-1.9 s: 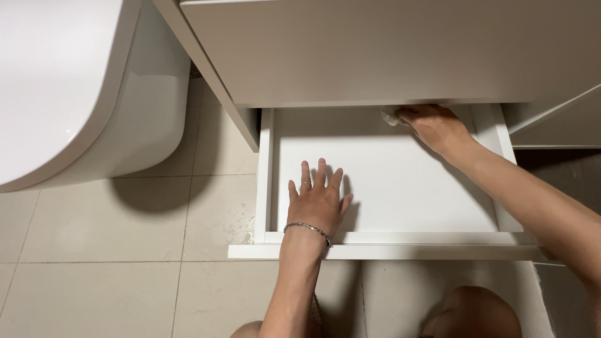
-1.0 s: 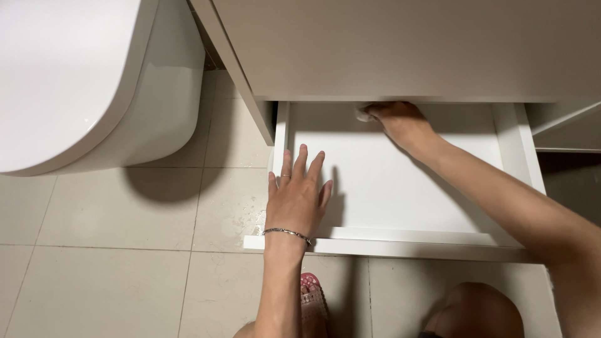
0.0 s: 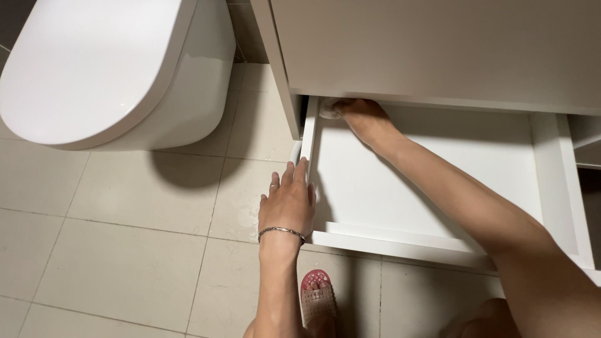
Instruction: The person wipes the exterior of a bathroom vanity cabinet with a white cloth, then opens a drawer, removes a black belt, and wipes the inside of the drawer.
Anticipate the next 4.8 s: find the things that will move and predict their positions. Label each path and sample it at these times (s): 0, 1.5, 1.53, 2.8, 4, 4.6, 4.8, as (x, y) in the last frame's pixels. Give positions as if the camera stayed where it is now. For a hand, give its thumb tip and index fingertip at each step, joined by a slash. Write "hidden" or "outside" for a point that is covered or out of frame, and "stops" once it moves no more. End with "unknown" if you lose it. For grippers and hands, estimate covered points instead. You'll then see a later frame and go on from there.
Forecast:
small crumpled white cloth: (330, 110) (420, 142) (421, 147) (411, 136) (412, 154) (405, 213) (399, 198)
left hand: (307, 185)/(301, 162) (348, 198)/(350, 155) (348, 198)/(350, 156) (378, 180)/(372, 139) (364, 180)/(358, 145) stops
right hand: (332, 108)/(332, 114) (433, 157)/(428, 150) (434, 161)/(428, 154) (423, 154)/(418, 148) (422, 169)/(419, 166) (426, 224)/(420, 225) (418, 209)/(412, 209)

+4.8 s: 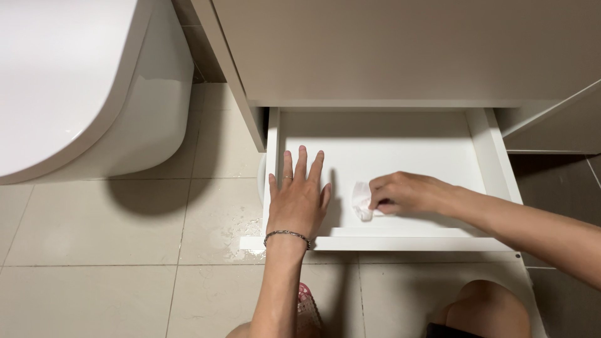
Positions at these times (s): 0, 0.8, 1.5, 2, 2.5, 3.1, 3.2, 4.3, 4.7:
small crumpled white cloth: (362, 201) (351, 117) (349, 138) (348, 212) (342, 193) (345, 119) (345, 117) (332, 213) (322, 186)
left hand: (326, 184)/(318, 153) (329, 184)/(319, 155) (307, 182)/(296, 156) (307, 185)/(295, 158) (310, 186)/(296, 159) (309, 187)/(294, 158) (307, 185)/(292, 159) (305, 184)/(289, 158) (305, 186)/(287, 159)
right hand: (380, 209)/(375, 209) (367, 123)/(365, 118) (362, 150)/(359, 147) (365, 221)/(362, 220) (358, 203)/(355, 200) (363, 130)/(365, 126) (363, 126)/(365, 119) (353, 226)/(344, 224) (338, 196)/(329, 193)

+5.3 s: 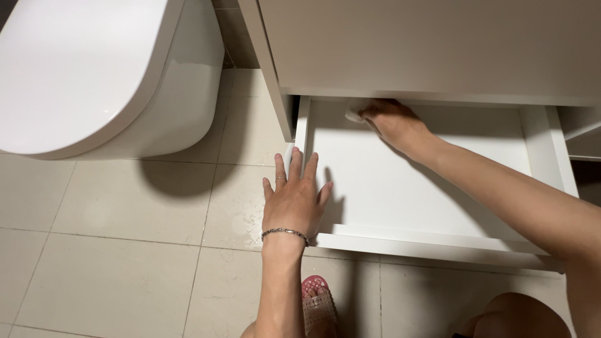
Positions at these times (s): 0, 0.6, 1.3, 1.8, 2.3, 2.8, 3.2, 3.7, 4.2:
small crumpled white cloth: (356, 111) (355, 114) (336, 212) (335, 183) (332, 111) (328, 106) (318, 105) (318, 114) (320, 189)
left hand: (331, 183)/(314, 152) (322, 179)/(309, 149) (322, 180)/(305, 152) (316, 180)/(304, 155) (316, 180)/(300, 155) (313, 179)/(299, 154) (314, 180)/(300, 155) (311, 178)/(299, 154) (303, 173)/(292, 150)
right hand: (366, 124)/(365, 123) (365, 126)/(363, 123) (356, 225)/(350, 221) (349, 194)/(345, 192) (345, 121)/(338, 116) (340, 112)/(336, 109) (325, 111)/(321, 108) (322, 126)/(318, 121) (334, 201)/(328, 203)

